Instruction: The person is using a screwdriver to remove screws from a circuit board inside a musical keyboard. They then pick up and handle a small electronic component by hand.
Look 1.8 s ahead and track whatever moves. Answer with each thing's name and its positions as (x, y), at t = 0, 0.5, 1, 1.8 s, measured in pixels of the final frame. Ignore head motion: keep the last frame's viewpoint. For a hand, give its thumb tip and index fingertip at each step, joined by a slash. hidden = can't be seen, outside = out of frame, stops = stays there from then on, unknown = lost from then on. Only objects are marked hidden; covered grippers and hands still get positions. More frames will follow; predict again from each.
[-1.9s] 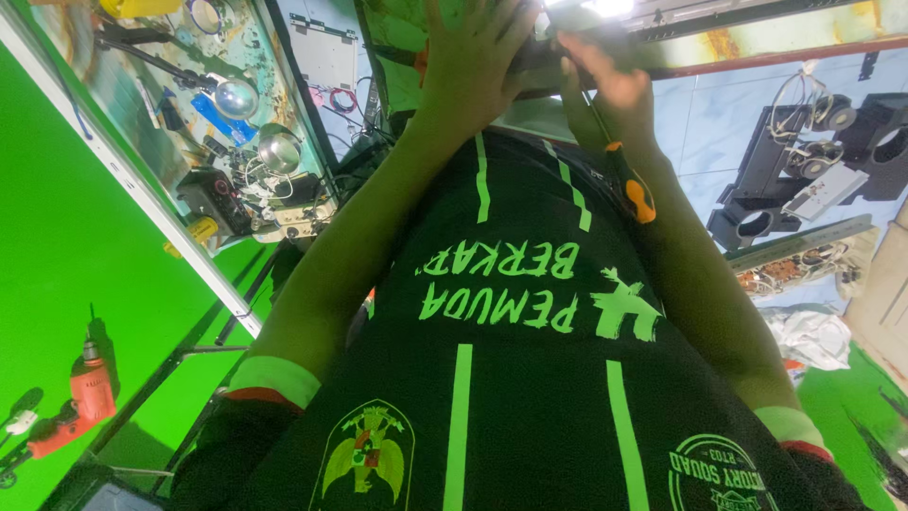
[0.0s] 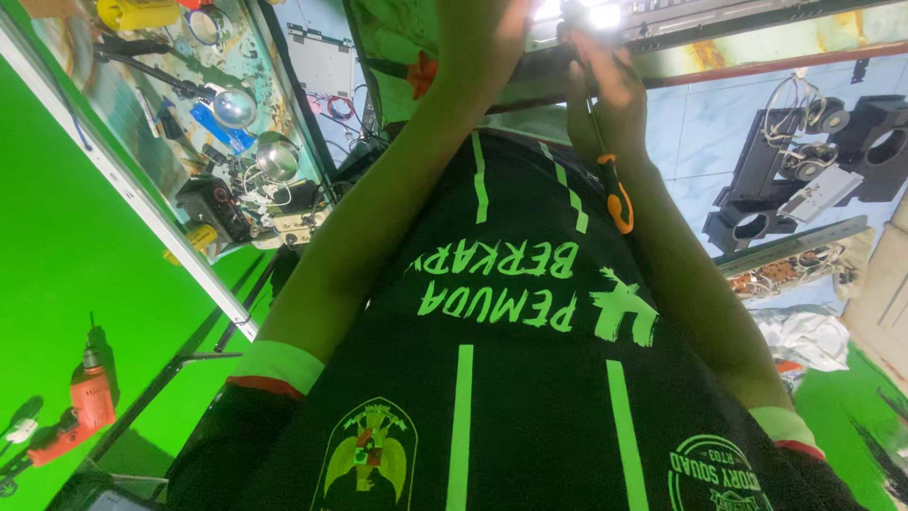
right hand: (580, 60)/(574, 33) (582, 62)/(570, 34) (581, 70)/(574, 38) (588, 80)/(588, 50)

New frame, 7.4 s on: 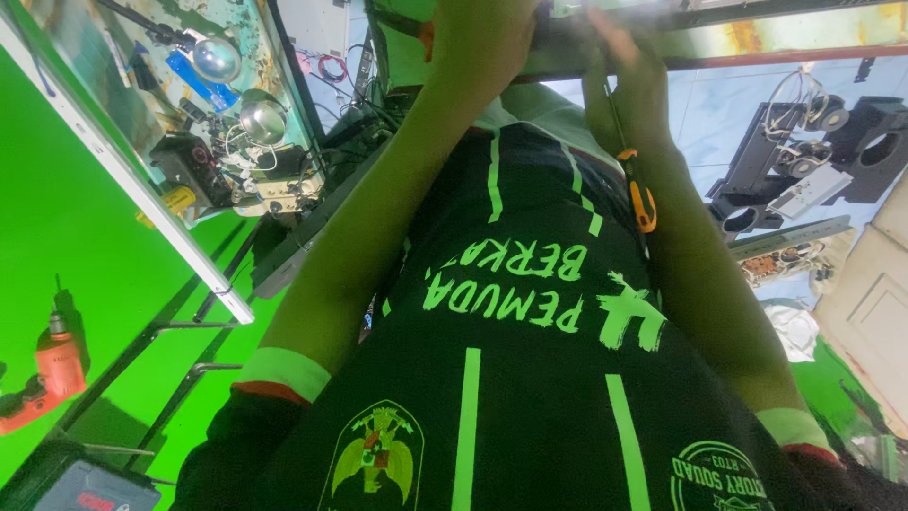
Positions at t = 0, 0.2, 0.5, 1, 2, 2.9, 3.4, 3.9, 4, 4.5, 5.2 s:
orange and black screwdriver: (626, 155) (623, 158) (633, 156) (641, 151) (856, 118) (837, 108) (824, 112) (879, 115) (889, 118) (896, 124) outside
right hand: (599, 50)/(590, 10) (597, 57)/(588, 14) (606, 58)/(604, 13) (614, 78)/(620, 19) (797, 27)/outside (787, 39)/(782, 0) (777, 51)/outside (871, 17)/outside (883, 10)/outside outside outside

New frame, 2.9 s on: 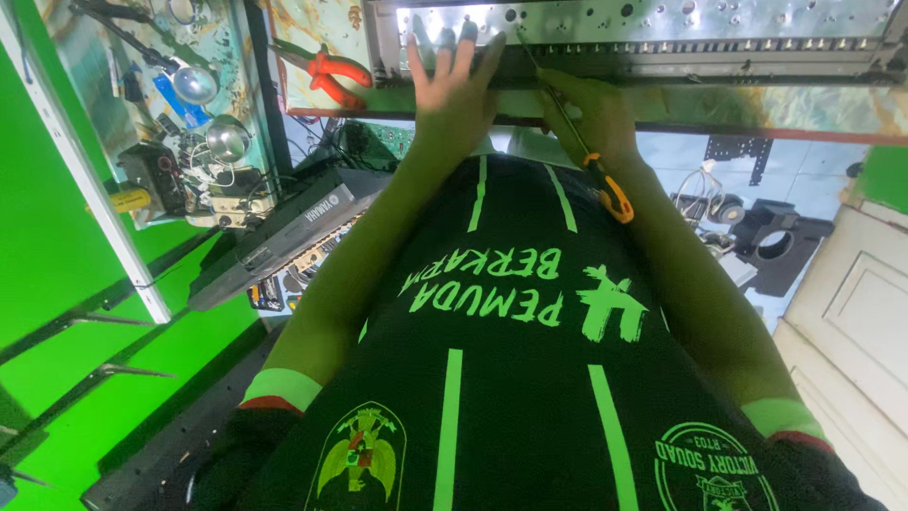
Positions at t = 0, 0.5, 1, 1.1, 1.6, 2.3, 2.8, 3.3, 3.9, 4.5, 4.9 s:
orange and black screwdriver: (592, 158) (608, 168) (624, 167) (623, 168) (624, 171) (732, 169) (794, 169) (814, 175) (861, 182) (799, 206) (600, 197)
left hand: (493, 95)/(497, 34) (517, 100)/(524, 24) (542, 81)/(534, 10) (545, 86)/(541, 23) (568, 92)/(593, 23) (635, 101)/(655, 25) (711, 97)/(729, 22) (752, 102)/(789, 32) (790, 86)/(797, 56) (646, 125)/(630, 126) (406, 178)/(403, 165)
right hand: (547, 101)/(543, 74) (571, 118)/(576, 80) (609, 95)/(611, 81) (607, 89)/(610, 72) (617, 88)/(623, 68) (708, 104)/(719, 69) (758, 106)/(772, 66) (807, 111)/(822, 81) (857, 108)/(873, 73) (731, 114)/(712, 105) (522, 137)/(506, 122)

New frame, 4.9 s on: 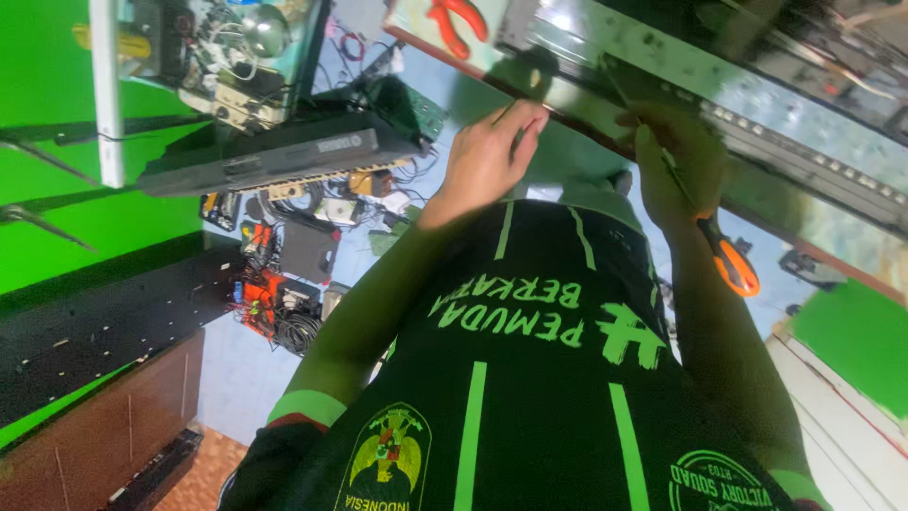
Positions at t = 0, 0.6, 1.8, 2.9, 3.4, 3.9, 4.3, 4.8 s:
orange and black screwdriver: (701, 214) (597, 79) (506, 21) outside (490, 1) (496, 21) (507, 55) (521, 87)
left hand: (536, 129)/(538, 116) (447, 37)/(447, 14) outside outside outside outside outside outside
right hand: (647, 135)/(638, 116) (529, 15)/outside outside outside outside outside outside (495, 15)/outside

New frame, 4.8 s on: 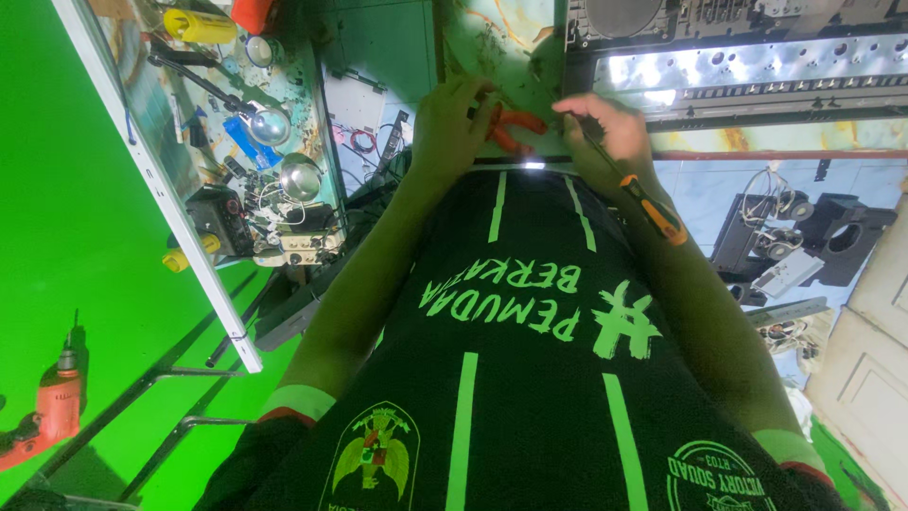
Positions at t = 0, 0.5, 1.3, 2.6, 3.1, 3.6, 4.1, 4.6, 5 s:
orange and black screwdriver: (627, 180) (636, 176) (625, 157) (691, 182) (721, 206) (725, 211) (767, 177) (758, 173) (763, 183)
small metal screw: hidden hidden hidden (510, 33) (533, 36) (538, 41) (547, 60) (548, 55) (557, 56)
left hand: (490, 105)/(489, 90) (485, 98)/(478, 84) (484, 41)/(479, 23) (504, 47)/(506, 39) (518, 51)/(530, 37) (524, 51)/(539, 33) (528, 62)/(540, 46) (533, 57)/(544, 40) (540, 57)/(557, 37)
right hand: (572, 126)/(560, 109) (560, 119)/(563, 111) (553, 104)/(552, 93) (569, 91)/(569, 73) (589, 102)/(586, 80) (594, 105)/(592, 86) (606, 90)/(598, 77) (608, 91)/(603, 79) (617, 97)/(612, 84)

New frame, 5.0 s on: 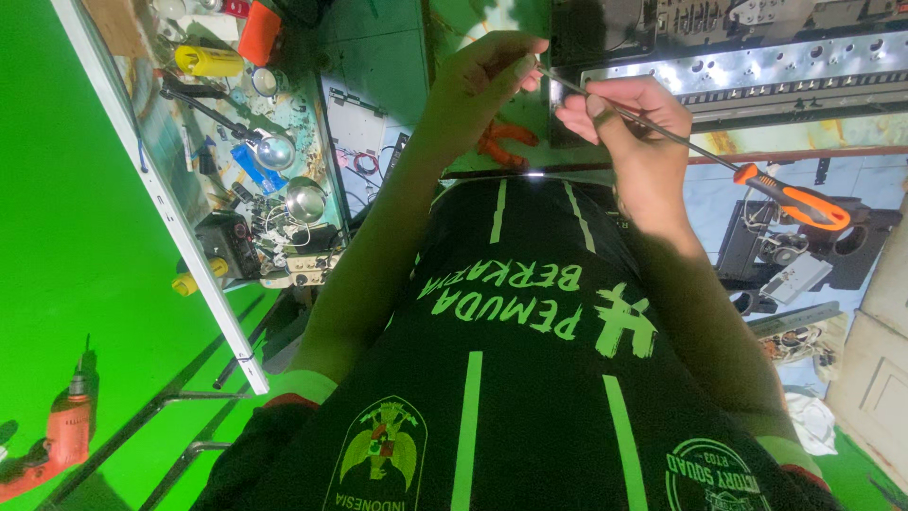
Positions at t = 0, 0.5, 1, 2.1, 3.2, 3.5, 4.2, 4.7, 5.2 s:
orange and black screwdriver: (743, 173) (795, 212) (859, 238) (721, 211) (714, 202) (713, 204) stops
left hand: (523, 65)/(539, 46) (551, 58)/(573, 44) (581, 119)/(583, 108) (577, 113)/(564, 111) (585, 114)/(569, 109) (583, 114)/(569, 109) (583, 115)/(569, 110) (586, 113)/(574, 113) (594, 112)/(580, 112)
right hand: (598, 99)/(592, 87) (655, 123)/(654, 109) (719, 162)/(716, 152) (625, 154)/(624, 147) stops

